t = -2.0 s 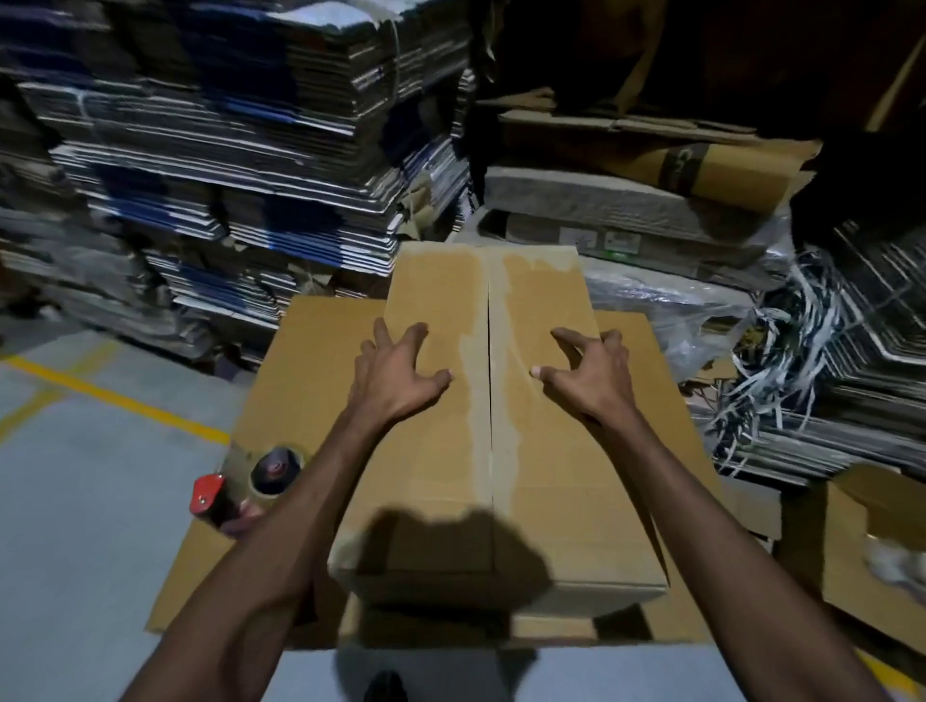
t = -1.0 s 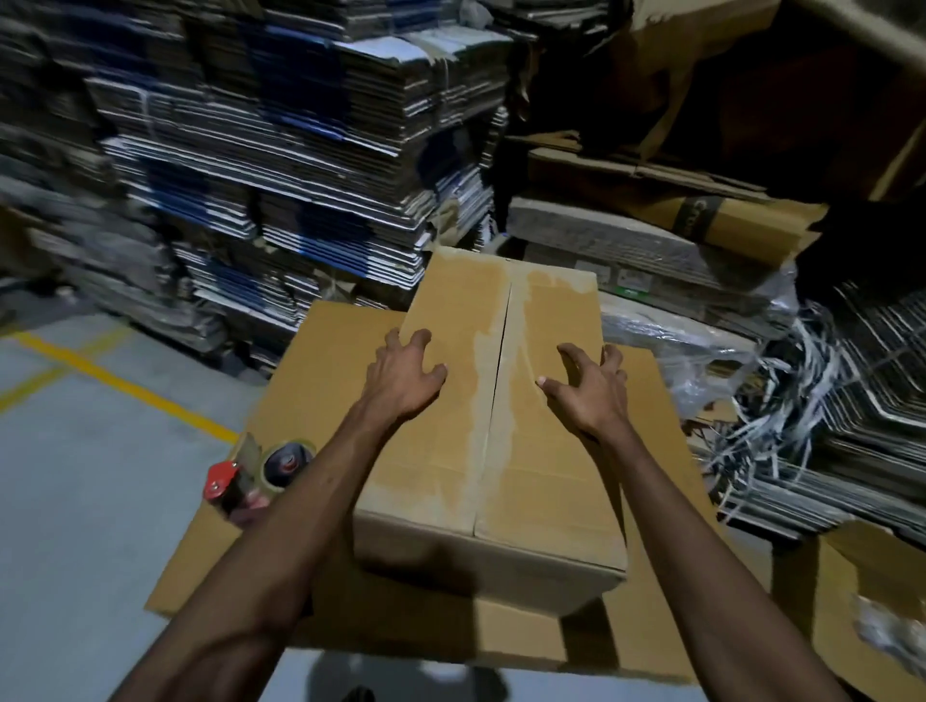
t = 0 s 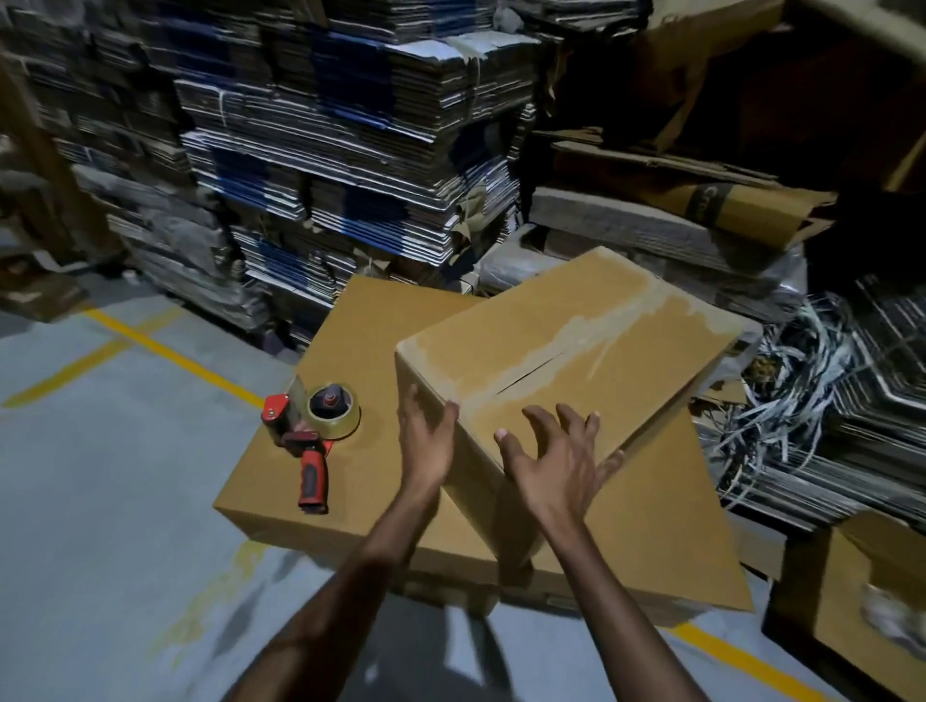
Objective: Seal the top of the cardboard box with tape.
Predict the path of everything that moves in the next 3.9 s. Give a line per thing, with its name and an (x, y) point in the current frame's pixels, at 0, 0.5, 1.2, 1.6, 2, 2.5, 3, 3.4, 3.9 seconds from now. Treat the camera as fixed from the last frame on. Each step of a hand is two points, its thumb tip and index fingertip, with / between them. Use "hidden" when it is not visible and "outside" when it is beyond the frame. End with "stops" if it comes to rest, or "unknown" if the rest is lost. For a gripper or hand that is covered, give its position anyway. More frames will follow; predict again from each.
brown Crompton cardboard box: (557, 376) (533, 369) (551, 356) (559, 359) (537, 363) (531, 375) (555, 364) (555, 356) (533, 345)
red tape dispenser with clear tape roll: (310, 431) (310, 431) (312, 419) (309, 385) (316, 323) (397, 287) (512, 254) (581, 264) (615, 256)
left hand: (454, 400)/(413, 384) (417, 339)/(418, 334) (327, 463)/(310, 456) (311, 414)/(317, 430) (348, 370)/(328, 369) (415, 320)/(399, 338) (554, 294)/(538, 301) (622, 302)/(607, 307) (646, 287)/(625, 293)
right hand: (502, 433)/(526, 410) (407, 389)/(454, 361) (359, 368)/(399, 328) (369, 364)/(402, 336) (368, 363)/(395, 340) (486, 351)/(496, 346) (641, 327)/(663, 322) (644, 327)/(671, 328) (682, 278)/(676, 245)

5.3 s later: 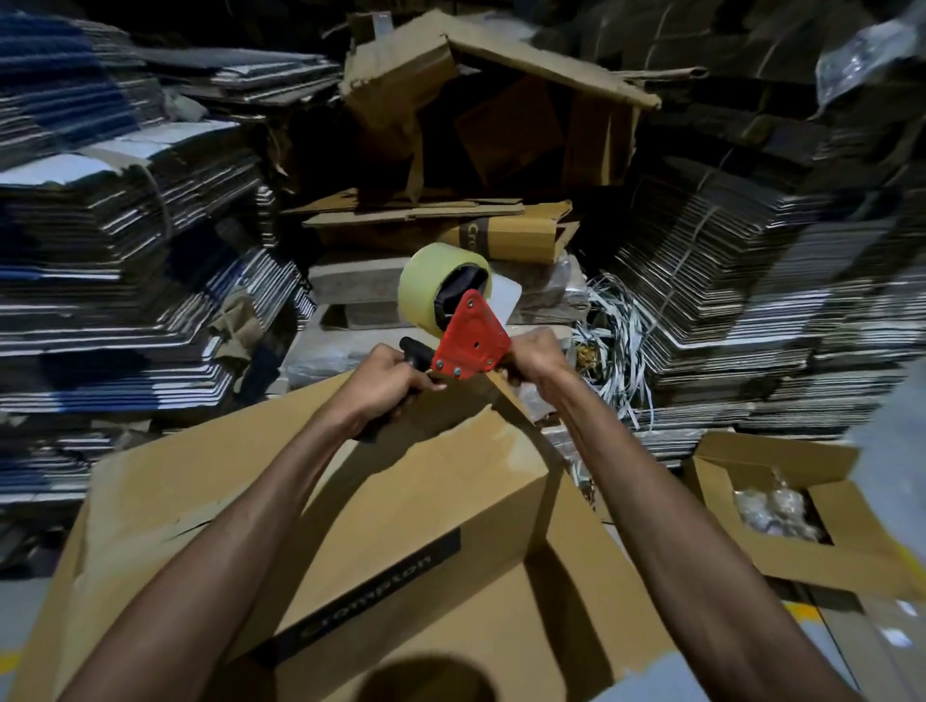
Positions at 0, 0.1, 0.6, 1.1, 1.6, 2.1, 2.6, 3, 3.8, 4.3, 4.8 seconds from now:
red tape dispenser with clear tape roll: (453, 321) (445, 330) (407, 382) (420, 396) (424, 397) (420, 374) (400, 389) (360, 424) (312, 458) (260, 495) (260, 502)
left hand: (440, 387)/(424, 387) (426, 393)/(417, 391) (388, 444)/(373, 444) (400, 454)/(387, 459) (399, 448)/(390, 455) (395, 419)/(385, 431) (369, 437)/(373, 446) (324, 483)/(316, 481) (253, 515)/(251, 522) (193, 565)/(185, 566) (187, 562)/(179, 572)
right hand: (511, 358)/(501, 366) (519, 351)/(511, 362) (511, 372)/(518, 386) (509, 385)/(516, 398) (484, 386)/(502, 395) (472, 372)/(482, 375) (467, 364)/(479, 363) (469, 363)/(480, 362) (481, 367)/(493, 364) (479, 368)/(492, 365) (476, 375)/(483, 364)

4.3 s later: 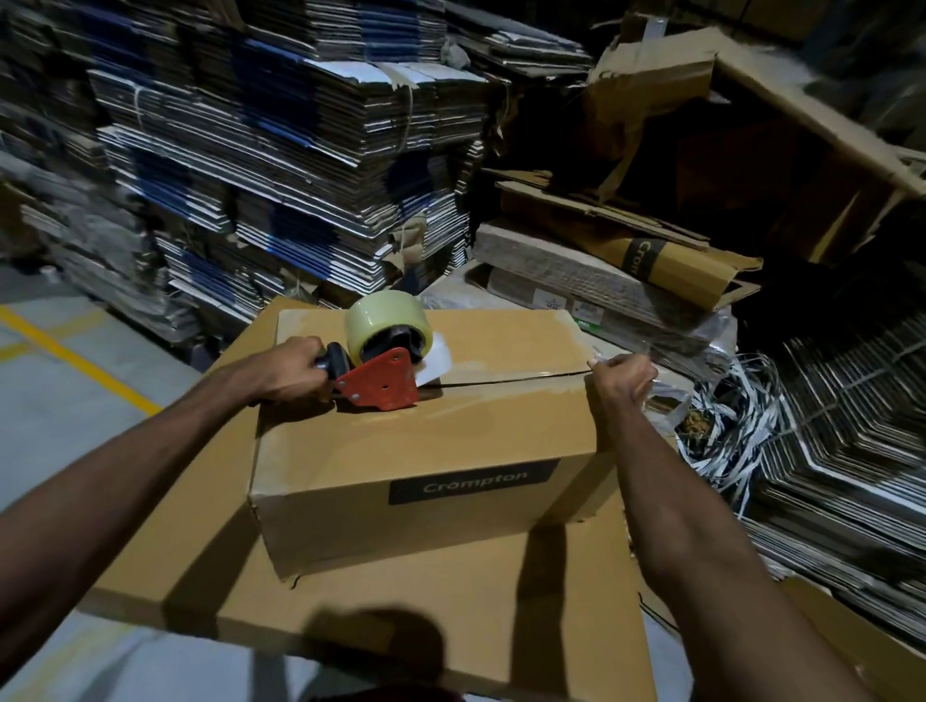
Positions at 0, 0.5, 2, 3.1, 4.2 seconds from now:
red tape dispenser with clear tape roll: (383, 359) (382, 363) (381, 367) (378, 364) (330, 362)
left hand: (322, 380)/(319, 377) (320, 376)/(314, 377) (320, 390)/(307, 384) (318, 387)/(313, 384) (267, 386)/(260, 387)
right hand: (591, 362)/(604, 366) (586, 367)/(597, 361) (439, 390)/(447, 393) (408, 408)/(422, 399) (402, 414)/(404, 381)

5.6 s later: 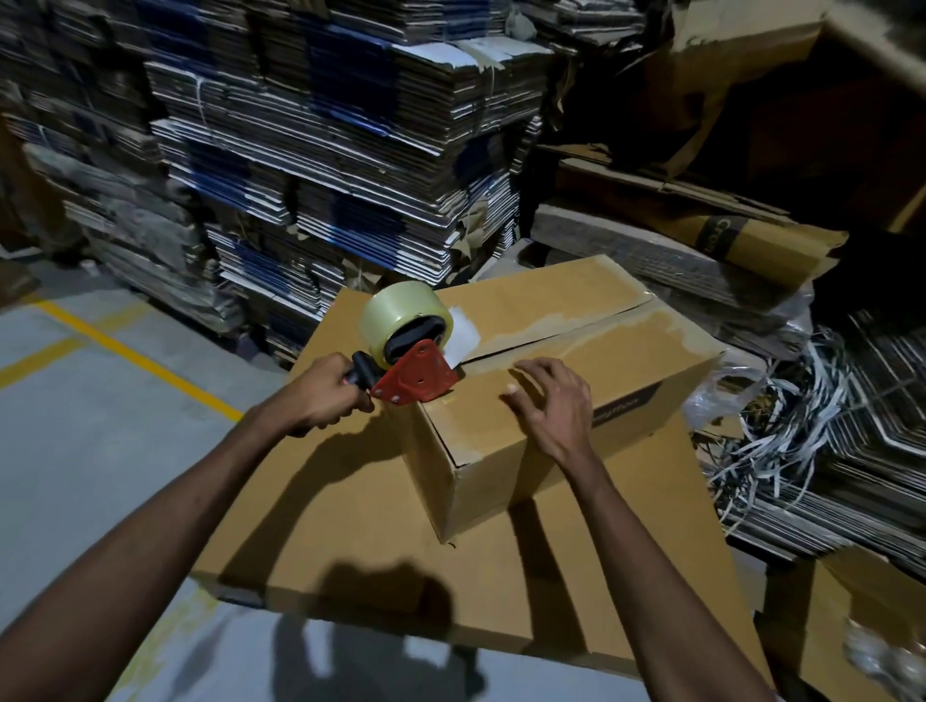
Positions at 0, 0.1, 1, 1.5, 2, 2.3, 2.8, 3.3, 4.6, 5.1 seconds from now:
brown Crompton cardboard box: (543, 379) (543, 379) (549, 372) (549, 375) (540, 382) (539, 385) (539, 385) (539, 385) (580, 359) (576, 362)
red tape dispenser with clear tape roll: (409, 350) (407, 350) (402, 352) (360, 360) (357, 387) (352, 388) (356, 439) (350, 434) (392, 429) (392, 429)
left hand: (371, 404)/(359, 402) (371, 405)/(354, 404) (366, 405)/(357, 409) (324, 420)/(308, 417) (319, 445)/(299, 442) (325, 438)/(309, 443) (312, 454)/(304, 452) (329, 469)/(310, 448) (467, 360)/(470, 346) (470, 370)/(487, 361)
right hand: (511, 381)/(517, 363) (446, 411)/(482, 363) (408, 418)/(436, 376) (418, 414)/(449, 364) (403, 416)/(445, 359) (327, 382)/(421, 334) (351, 428)/(403, 382) (457, 401)/(465, 378) (517, 349)/(516, 345) (538, 342)/(534, 345)

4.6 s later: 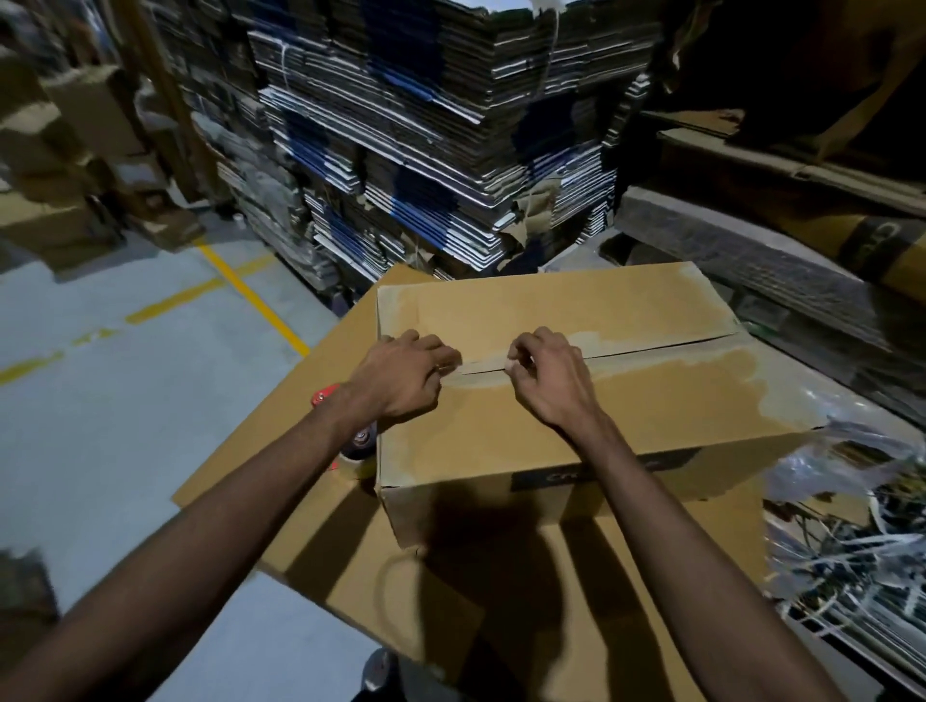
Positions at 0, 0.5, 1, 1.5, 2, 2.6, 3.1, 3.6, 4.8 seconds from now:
brown Crompton cardboard box: (572, 394) (569, 397) (559, 395) (556, 395) (556, 393) (559, 400) (555, 398) (555, 394) (585, 443)
left hand: (443, 368)/(459, 351) (449, 378)/(475, 371) (454, 374)/(470, 373) (435, 361)/(452, 357) (443, 368)/(387, 299) (494, 367)/(512, 362) (567, 368)/(578, 363) (598, 363)/(612, 359) (422, 332)/(425, 352)
right hand: (512, 363)/(515, 359) (544, 360)/(541, 362) (540, 359)/(537, 364) (513, 363)/(513, 365) (473, 365)/(470, 371) (604, 359)/(601, 366) (696, 367)/(694, 370) (736, 363)/(747, 358) (465, 334)/(464, 325)

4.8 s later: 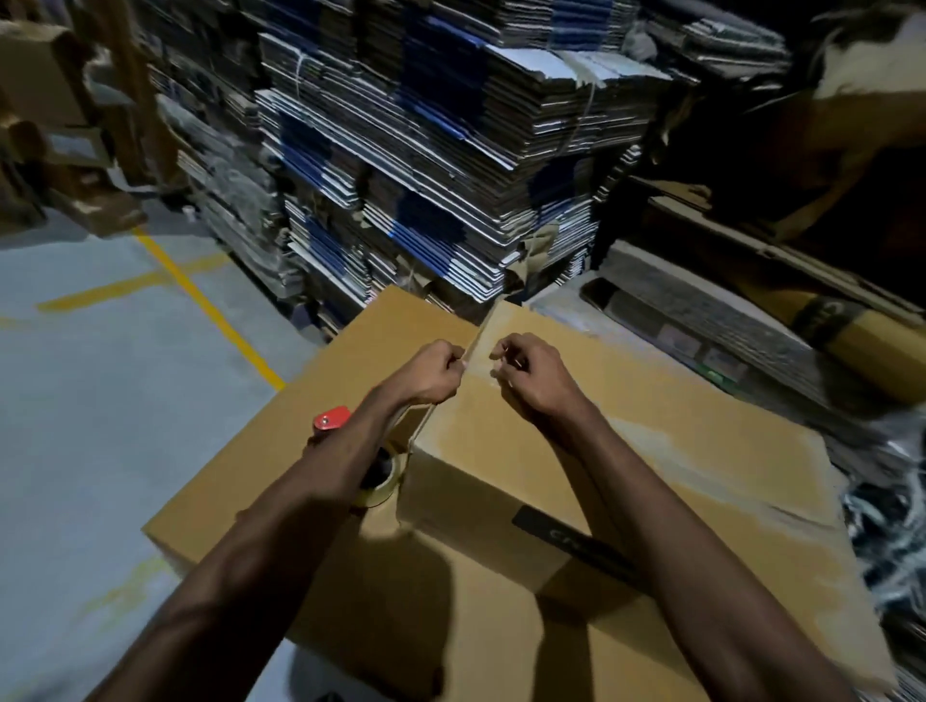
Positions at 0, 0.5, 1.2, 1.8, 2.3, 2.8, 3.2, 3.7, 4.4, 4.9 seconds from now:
brown Crompton cardboard box: (629, 485) (645, 519) (643, 511) (651, 514) (650, 509) (647, 513) (657, 517) (687, 514) (655, 537) (632, 543)
red tape dispenser with clear tape roll: (347, 456) (347, 456) (347, 456) (347, 456) (347, 456) (347, 456) (347, 456) (347, 456) (347, 475) (335, 375)
left hand: (459, 364)/(460, 384) (513, 349)/(503, 370) (506, 347)/(499, 376) (521, 358)/(506, 376) (519, 355)/(512, 372) (534, 380)/(515, 372) (530, 365)/(516, 374) (413, 400)/(420, 398) (323, 500)/(298, 482) (323, 412)/(319, 427)
right hand: (500, 369)/(498, 360) (593, 355)/(601, 340) (573, 309)/(585, 327) (580, 316)/(586, 330) (527, 369)/(568, 314) (537, 386)/(567, 316) (536, 391)/(562, 326) (467, 438)/(474, 363) (414, 408)/(423, 390) (401, 376)/(420, 363)

